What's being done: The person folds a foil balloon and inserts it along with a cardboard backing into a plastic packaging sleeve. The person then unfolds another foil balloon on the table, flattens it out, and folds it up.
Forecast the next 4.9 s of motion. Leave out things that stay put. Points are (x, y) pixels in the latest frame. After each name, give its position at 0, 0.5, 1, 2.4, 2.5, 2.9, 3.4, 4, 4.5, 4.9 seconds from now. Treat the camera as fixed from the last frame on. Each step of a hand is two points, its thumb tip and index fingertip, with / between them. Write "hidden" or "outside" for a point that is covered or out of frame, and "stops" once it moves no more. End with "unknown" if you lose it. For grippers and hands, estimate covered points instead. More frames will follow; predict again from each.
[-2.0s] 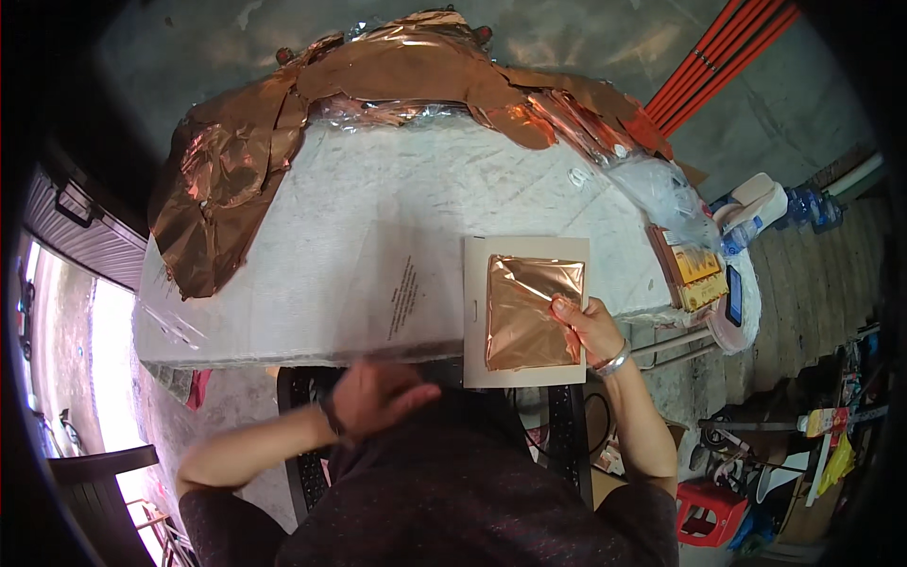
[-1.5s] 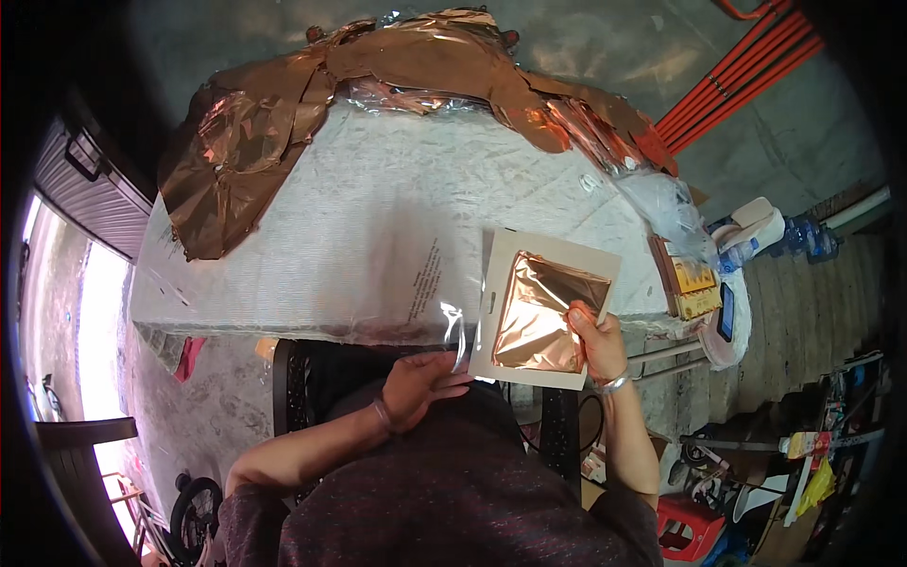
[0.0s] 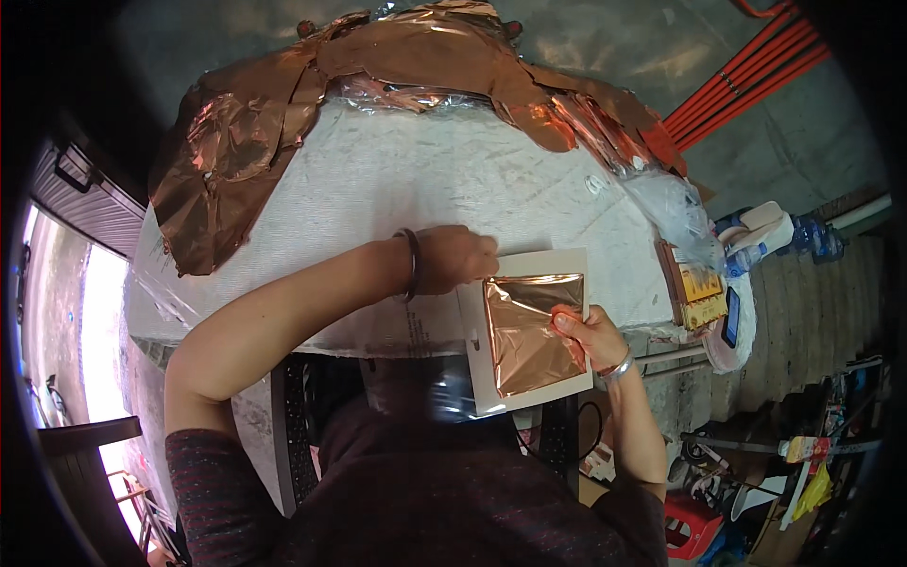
folded copper foil balloon with cardboard backing: (530, 332) (532, 326) (532, 299) (467, 305) (462, 309) (448, 343) (417, 327) (421, 331) (413, 361) (416, 376)
clear plastic packaging sleeve with warning text: (414, 333) (428, 334) (433, 297) (410, 300) (411, 304) (414, 318) (383, 303) (404, 298) (408, 326) (409, 340)
left hand: (468, 282)/(473, 283) (466, 323)/(477, 318) (477, 326)/(480, 322) (437, 336)/(438, 251) unknown
right hand: (556, 317)/(548, 320) (554, 305)/(548, 319) (553, 298)/(546, 296) (503, 316)/(497, 320) (498, 324)/(494, 328) (476, 373)/(470, 375) (448, 359)/(439, 358) (431, 366)/(418, 379) (483, 402)/(467, 385) (503, 375)/(489, 366)

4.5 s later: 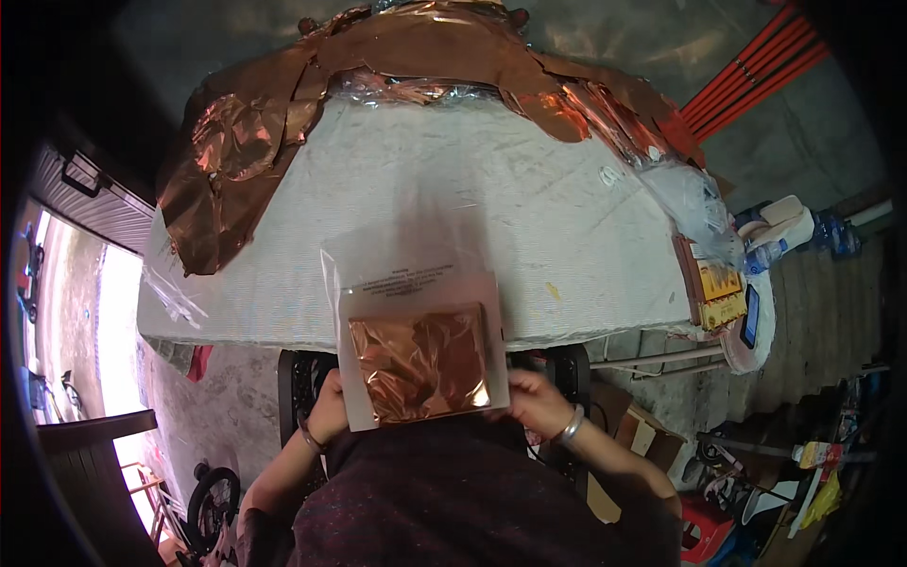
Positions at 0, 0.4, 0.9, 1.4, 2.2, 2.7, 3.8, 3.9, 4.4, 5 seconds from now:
folded copper foil balloon with cardboard backing: (421, 359) (422, 375) (428, 381) (418, 352) (429, 308) (427, 313) (477, 340) stops
clear plastic packaging sleeve with warning text: (415, 323) (416, 338) (427, 346) (416, 348) (428, 305) (427, 311) (477, 337) (474, 340) (470, 347) (471, 337)
left hand: (374, 392)/(368, 399) (382, 416)/(385, 406) (365, 402)/(375, 396) (369, 425)/(374, 415) (373, 380)/(379, 383) (374, 384)/(386, 398) (387, 310)/(402, 310) (394, 311)/(405, 311) (386, 308)/(398, 323) (383, 322)/(395, 330)
right hand: (491, 402)/(476, 384) (511, 375)/(497, 365) (504, 386)/(499, 392) (498, 412)/(494, 402) (501, 356)/(496, 345) (506, 350)/(501, 350) (516, 374)/(516, 357) (510, 383)/(507, 372) (508, 375)/(506, 376) (502, 367)/(499, 358)

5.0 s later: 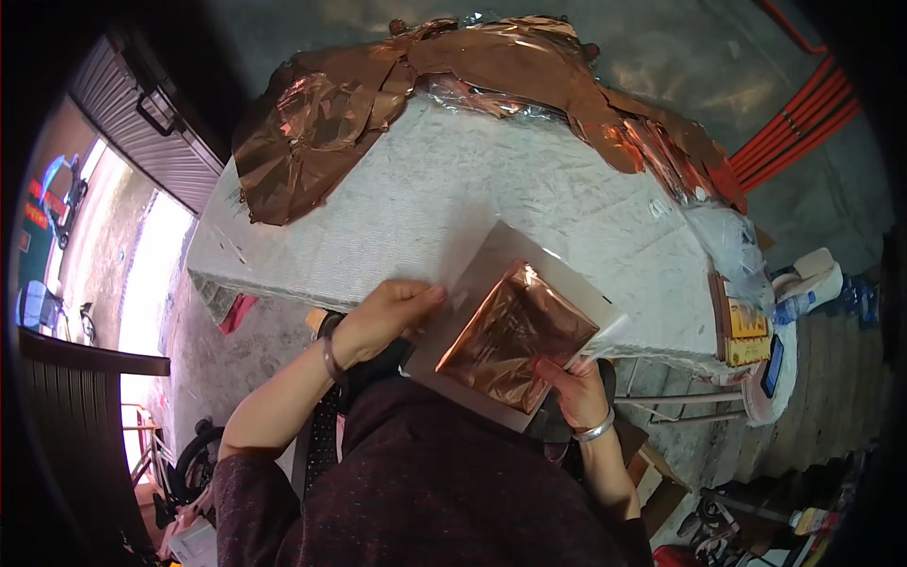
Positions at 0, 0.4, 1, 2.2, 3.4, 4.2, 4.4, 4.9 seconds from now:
folded copper foil balloon with cardboard backing: (514, 332) (488, 305) (518, 317) (525, 281) (531, 285) (528, 267) (516, 260) (495, 262)
clear plastic packaging sleeve with warning text: (513, 329) (488, 305) (517, 315) (523, 278) (531, 280) (528, 267) (516, 263) (494, 265)
left hand: (436, 298)/(444, 309) (444, 323)/(459, 327) (463, 349)/(480, 348) (435, 344)/(446, 340) (470, 249)/(480, 259) (432, 238)/(437, 212) (472, 251)/(463, 204) (480, 270)/(483, 213)
right hand: (536, 364)/(535, 355) (557, 346)/(549, 345) (550, 345)/(540, 358) (551, 330)/(539, 329) (558, 321)/(546, 332) (560, 291)/(552, 304) (542, 273)/(539, 289) (510, 275)/(500, 281)

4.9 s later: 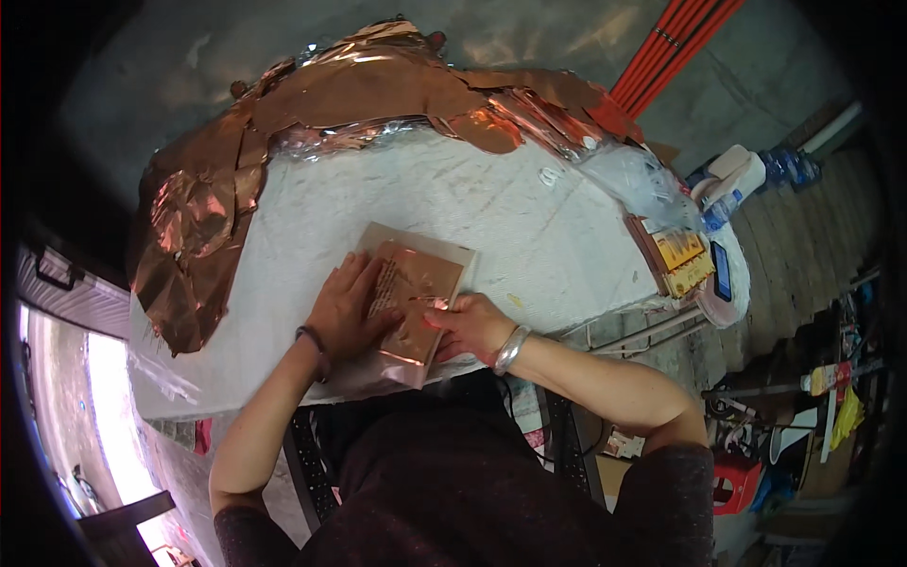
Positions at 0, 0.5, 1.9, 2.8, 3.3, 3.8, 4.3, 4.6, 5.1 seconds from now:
folded copper foil balloon with cardboard backing: (407, 299) (383, 304) (362, 280) (363, 288) (363, 288) (363, 288) (372, 305) stops
clear plastic packaging sleeve with warning text: (407, 302) (383, 305) (364, 281) (364, 288) (364, 288) (364, 288) (371, 305) stops
left hand: (394, 315)/(376, 258) (377, 326)/(365, 258) (368, 348)/(385, 320) (407, 337)/(426, 308) (407, 334)/(428, 308) (413, 354)/(422, 311) (359, 392)/(359, 383) (347, 385)/(351, 372) (345, 371)/(341, 360)
right hand: (424, 310)/(418, 317) (440, 363)/(432, 347) (513, 286)/(505, 276) (475, 314)/(470, 309) (475, 325)/(468, 315) (591, 396)/(589, 387) (475, 359)/(461, 324) (470, 327)/(470, 321) (460, 322)/(475, 323)

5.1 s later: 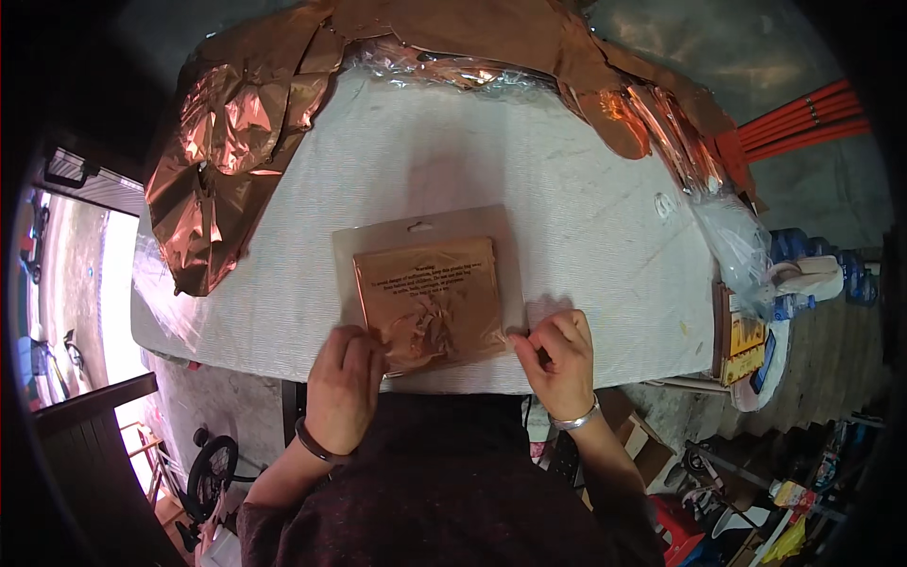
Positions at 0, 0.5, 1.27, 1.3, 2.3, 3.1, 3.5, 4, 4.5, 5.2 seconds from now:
folded copper foil balloon with cardboard backing: (428, 295) (428, 295) (441, 277) stops
clear plastic packaging sleeve with warning text: (428, 295) (428, 295) (442, 278) stops
thin clear plastic strip: hidden hidden hidden hidden (520, 294) (558, 309) (576, 316) (539, 349) (534, 324) (531, 336)
left hand: (377, 357)/(376, 346) (373, 354)/(370, 339) (463, 324)/(484, 302) (464, 323)/(484, 302) (478, 334)/(493, 283) (475, 338)/(490, 270) (487, 335)/(496, 290) (483, 325)/(487, 308) (482, 327)/(489, 306) (492, 331)/(499, 311)
right hand: (521, 337)/(538, 346) (532, 332)/(546, 323) (532, 329)/(538, 323) (532, 329)/(538, 324) (536, 352)/(528, 343) (742, 270)/(738, 277) (608, 344)/(610, 336) (554, 372)/(557, 361) (549, 346)/(556, 342) (534, 354)/(540, 346)

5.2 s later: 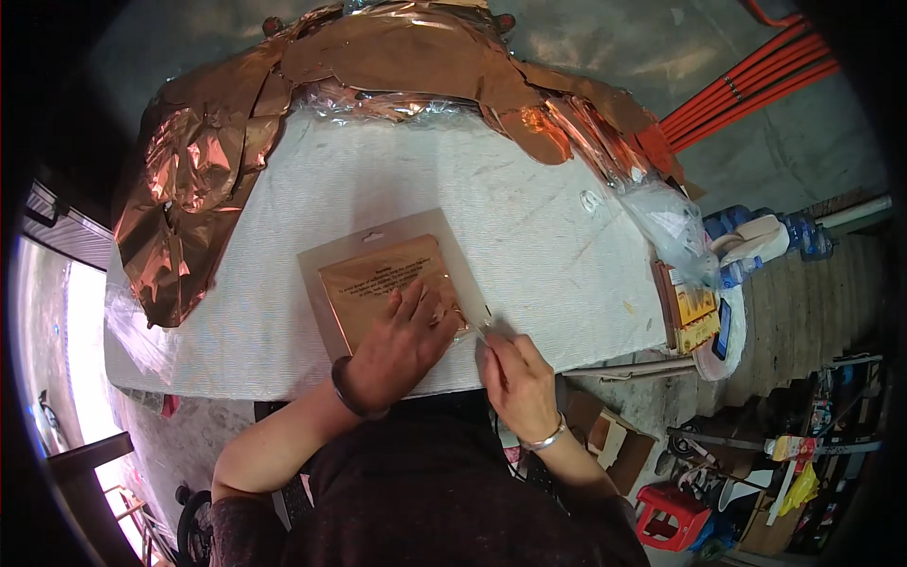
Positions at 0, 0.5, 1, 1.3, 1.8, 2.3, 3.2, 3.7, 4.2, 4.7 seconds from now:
folded copper foil balloon with cardboard backing: (391, 289) (391, 289) (391, 289) (391, 289) (393, 301) (396, 305) (398, 310) (392, 322) (387, 308) (403, 359)
clear plastic packaging sleeve with warning text: (393, 289) (393, 289) (393, 289) (393, 289) (393, 301) (397, 306) (398, 309) (392, 319) (387, 306) (406, 359)
left hand: (444, 335)/(448, 314) (440, 337)/(448, 317) (439, 341)/(444, 316) (444, 341)/(449, 315) (433, 364)/(440, 338) (434, 369)/(441, 348) (427, 365)/(427, 347) (356, 387)/(378, 354) (379, 404)/(400, 364) (370, 438)/(382, 420)
right hand: (487, 350)/(490, 341) (486, 334)/(496, 328) (503, 313)/(500, 297) (471, 260)/(459, 249) (479, 370)/(476, 340) (455, 372)/(457, 358) (480, 347)/(486, 341) (476, 343)/(486, 342) (430, 407)/(430, 351) (456, 390)/(462, 357)

